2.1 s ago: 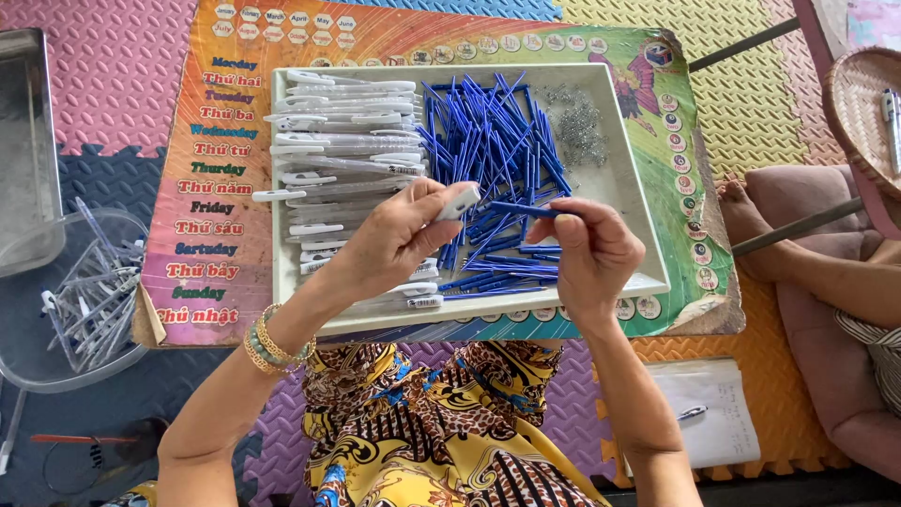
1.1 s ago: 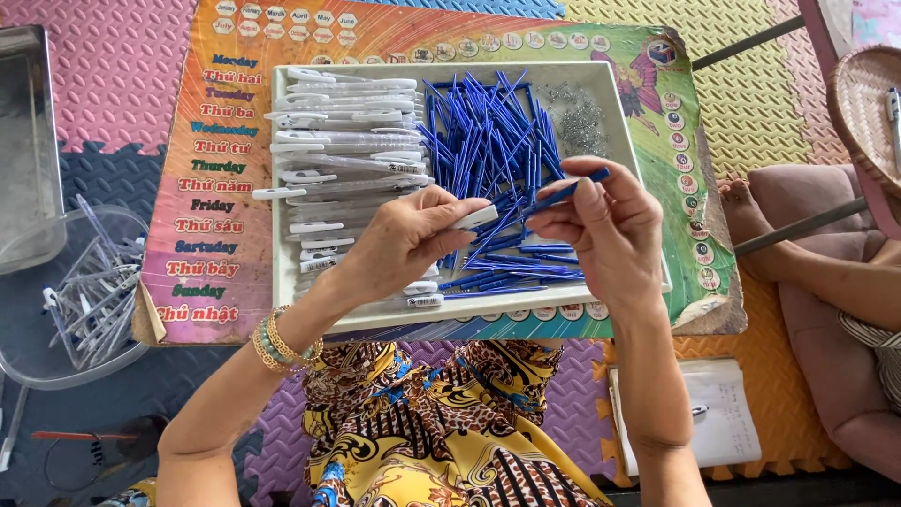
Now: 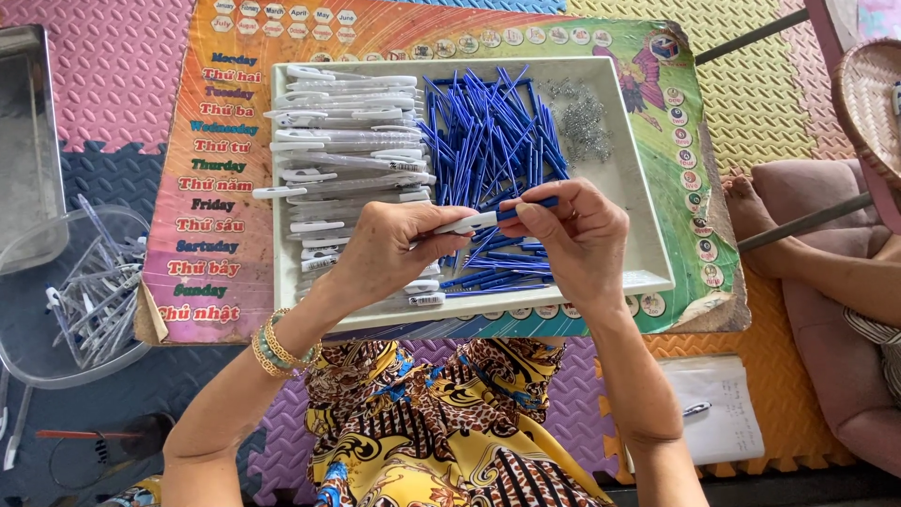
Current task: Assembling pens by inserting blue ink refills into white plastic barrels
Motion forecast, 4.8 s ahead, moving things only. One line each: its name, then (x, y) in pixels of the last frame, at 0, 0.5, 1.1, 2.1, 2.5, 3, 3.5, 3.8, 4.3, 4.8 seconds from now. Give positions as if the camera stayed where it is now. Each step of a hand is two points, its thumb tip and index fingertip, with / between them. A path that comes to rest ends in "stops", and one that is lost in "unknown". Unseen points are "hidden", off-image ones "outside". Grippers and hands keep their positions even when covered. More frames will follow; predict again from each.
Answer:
white pen barrel: (459, 225) (459, 223) (457, 220) (461, 217) (465, 221) (461, 219) (461, 220) (460, 219) (466, 229) (480, 229)
blue pen plunger rod: (524, 210) (515, 210) (508, 204) (494, 205) (515, 203) (506, 203) (503, 206) (499, 205) (503, 218) (525, 210)
right hand: (522, 209)/(519, 198) (512, 206)/(512, 202) (500, 202)/(515, 187) (496, 218)/(489, 187) (546, 189)/(531, 177) (523, 190)/(514, 181) (523, 191)/(525, 183) (506, 217)/(505, 193) (515, 210)/(506, 208) (525, 212)/(512, 211)

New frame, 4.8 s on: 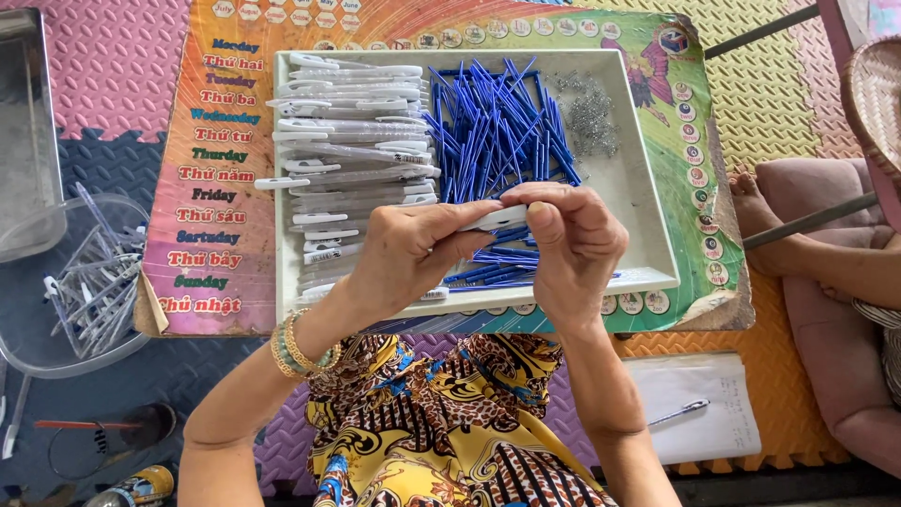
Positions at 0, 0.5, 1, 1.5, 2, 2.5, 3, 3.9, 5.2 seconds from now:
white pen barrel: (487, 221) (470, 220) (462, 228) (447, 222) (446, 210) (446, 214) (446, 221) (450, 222) (467, 225)
blue pen plunger rod: (534, 202) (557, 195) (551, 200) (562, 191) (556, 188) (519, 197) (509, 204) (509, 204) (529, 211)
left hand: (487, 239)/(499, 203) (470, 236)/(484, 204) (466, 244)/(490, 214) (455, 236)/(476, 201) (456, 226)/(467, 197) (459, 229)/(472, 194) (463, 233)/(485, 197) (465, 236)/(473, 211) (477, 243)/(486, 214)
right hand: (534, 203)/(520, 203) (617, 178)/(589, 181) (598, 181)/(584, 182) (625, 180)/(612, 175) (621, 185)/(606, 177) (561, 186)/(547, 175) (527, 189)/(523, 184) (518, 200)/(526, 184) (567, 198)/(550, 197)

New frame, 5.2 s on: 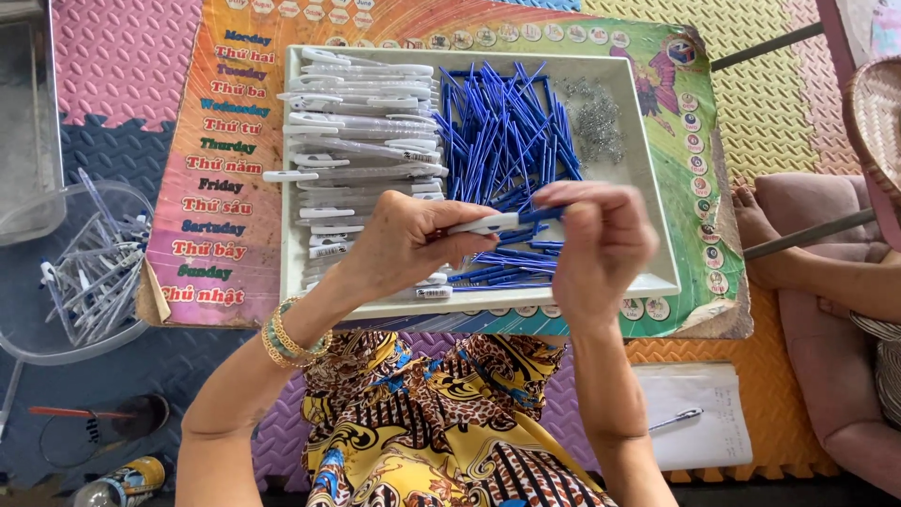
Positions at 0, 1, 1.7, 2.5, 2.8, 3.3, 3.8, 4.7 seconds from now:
white pen barrel: (479, 225) (451, 224) (456, 222) (459, 224) (457, 223) (456, 220) (458, 218) (466, 217)
blue pen plunger rod: (542, 214) (561, 197) (539, 204) (524, 210) (520, 211) (521, 208) (526, 204) (519, 206)
left hand: (487, 244)/(497, 215) (452, 239)/(474, 207) (465, 239)/(484, 202) (473, 240)/(487, 210) (471, 238)/(485, 208) (464, 233)/(477, 208) (470, 232)/(479, 211) (478, 229)/(484, 206)
right hand: (581, 202)/(562, 201) (622, 190)/(602, 189) (560, 198)/(553, 187) (529, 206)/(523, 198) (525, 205)/(520, 199) (528, 205)/(523, 199) (539, 198)/(529, 197) (519, 206)/(536, 189)

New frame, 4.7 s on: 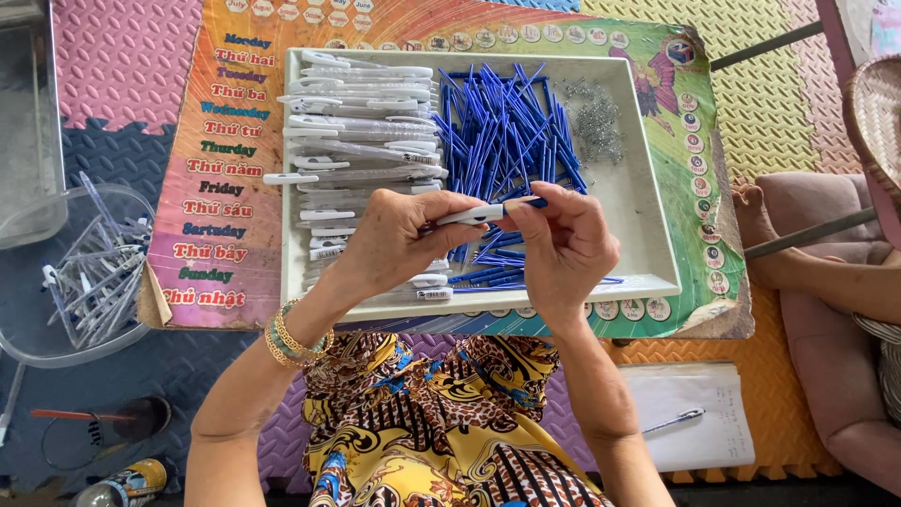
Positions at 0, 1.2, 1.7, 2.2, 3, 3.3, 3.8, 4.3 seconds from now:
white pen barrel: (465, 217) (112, 194) (119, 277) hidden hidden hidden hidden hidden
blue pen plunger rod: (518, 206) (121, 177) (119, 272) hidden hidden hidden hidden hidden
blue ink refill: hidden hidden (567, 221) (684, 209) (683, 195) (699, 198) (681, 196) (586, 203)
small metal spring: hidden hidden hidden hidden hidden (607, 184) (610, 184) (520, 205)
left hand: (477, 229)/(483, 205) (128, 220)/(144, 225) (131, 265)/(117, 251) unknown
right hand: (518, 205)/(535, 188) (593, 196)/(591, 182) (565, 201)/(563, 201) (712, 180)/(721, 191) (707, 190)/(693, 189) (730, 197)/(714, 194) (717, 200)/(700, 192) (596, 201)/(578, 198)

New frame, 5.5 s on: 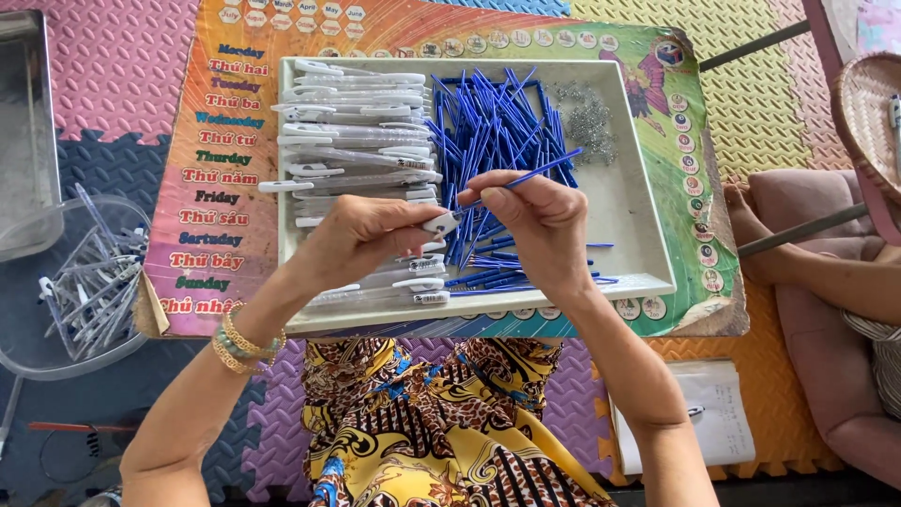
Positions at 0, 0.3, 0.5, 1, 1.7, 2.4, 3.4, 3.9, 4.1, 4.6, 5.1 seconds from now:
blue ink refill: (521, 179) (475, 211) hidden hidden hidden hidden hidden hidden hidden hidden hidden
white pen barrel: (434, 225) (438, 231) (421, 203) (421, 208) (426, 207) (439, 230) (441, 231) (443, 229) (445, 226) (441, 222) (424, 223)
blue pen plunger rod: hidden hidden hidden (453, 215) (524, 212) (503, 220) (495, 222) (493, 220) (493, 218) (495, 210) (489, 209)
left hand: (426, 235)/(444, 215) (436, 255)/(451, 212) (415, 222)/(439, 182) (445, 224)/(439, 210) (434, 219)/(437, 194) (447, 242)/(461, 216) (445, 247)/(458, 226) (447, 244)/(459, 222) (449, 242)/(461, 219) (447, 237)/(453, 216) (429, 239)/(436, 219)
right hand: (478, 192)/(466, 187) (459, 218)/(439, 192) (461, 215)/(442, 207) (456, 220)/(450, 205) (543, 216)/(539, 207) (533, 215)/(522, 210) (514, 217)/(503, 220) (510, 210)/(501, 221) (507, 207)/(502, 225) (517, 199)/(506, 214) (520, 195)/(507, 210)

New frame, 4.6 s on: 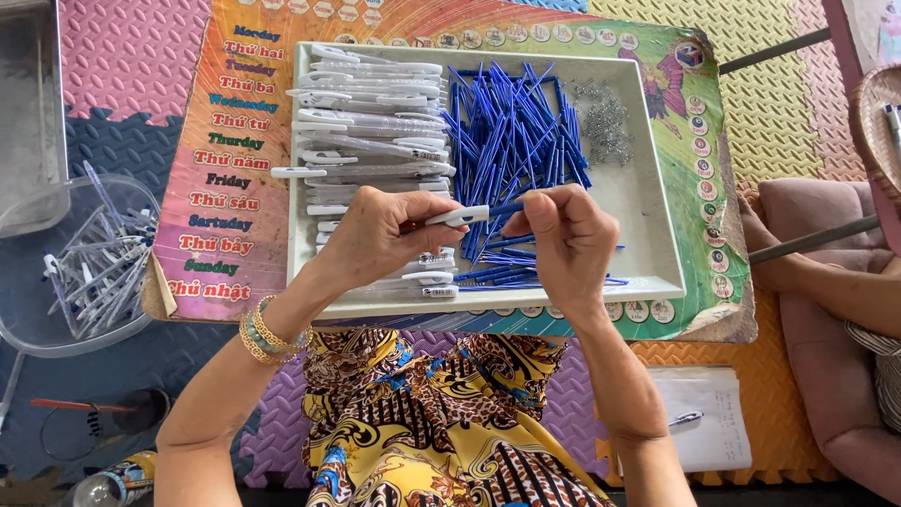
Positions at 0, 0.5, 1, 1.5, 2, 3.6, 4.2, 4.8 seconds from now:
white pen barrel: (455, 217) (437, 218) (432, 219) (436, 222) (449, 222) (66, 204) hidden hidden
blue pen plunger rod: (510, 207) (504, 206) (504, 206) (496, 211) (494, 213) (74, 176) hidden hidden
left hand: (460, 233)/(467, 211) (441, 234)/(449, 214) (436, 239)/(449, 211) (442, 240)/(462, 208) (454, 235)/(471, 207) (76, 210)/(66, 191) (166, 238)/(162, 255) (147, 238)/(135, 227)
right hand: (534, 196)/(521, 211) (536, 192)/(522, 208) (535, 193)/(525, 215) (518, 205)/(502, 200) (510, 209)/(501, 198) (606, 175)/(603, 164) (535, 183)/(537, 177) (594, 164)/(604, 151)

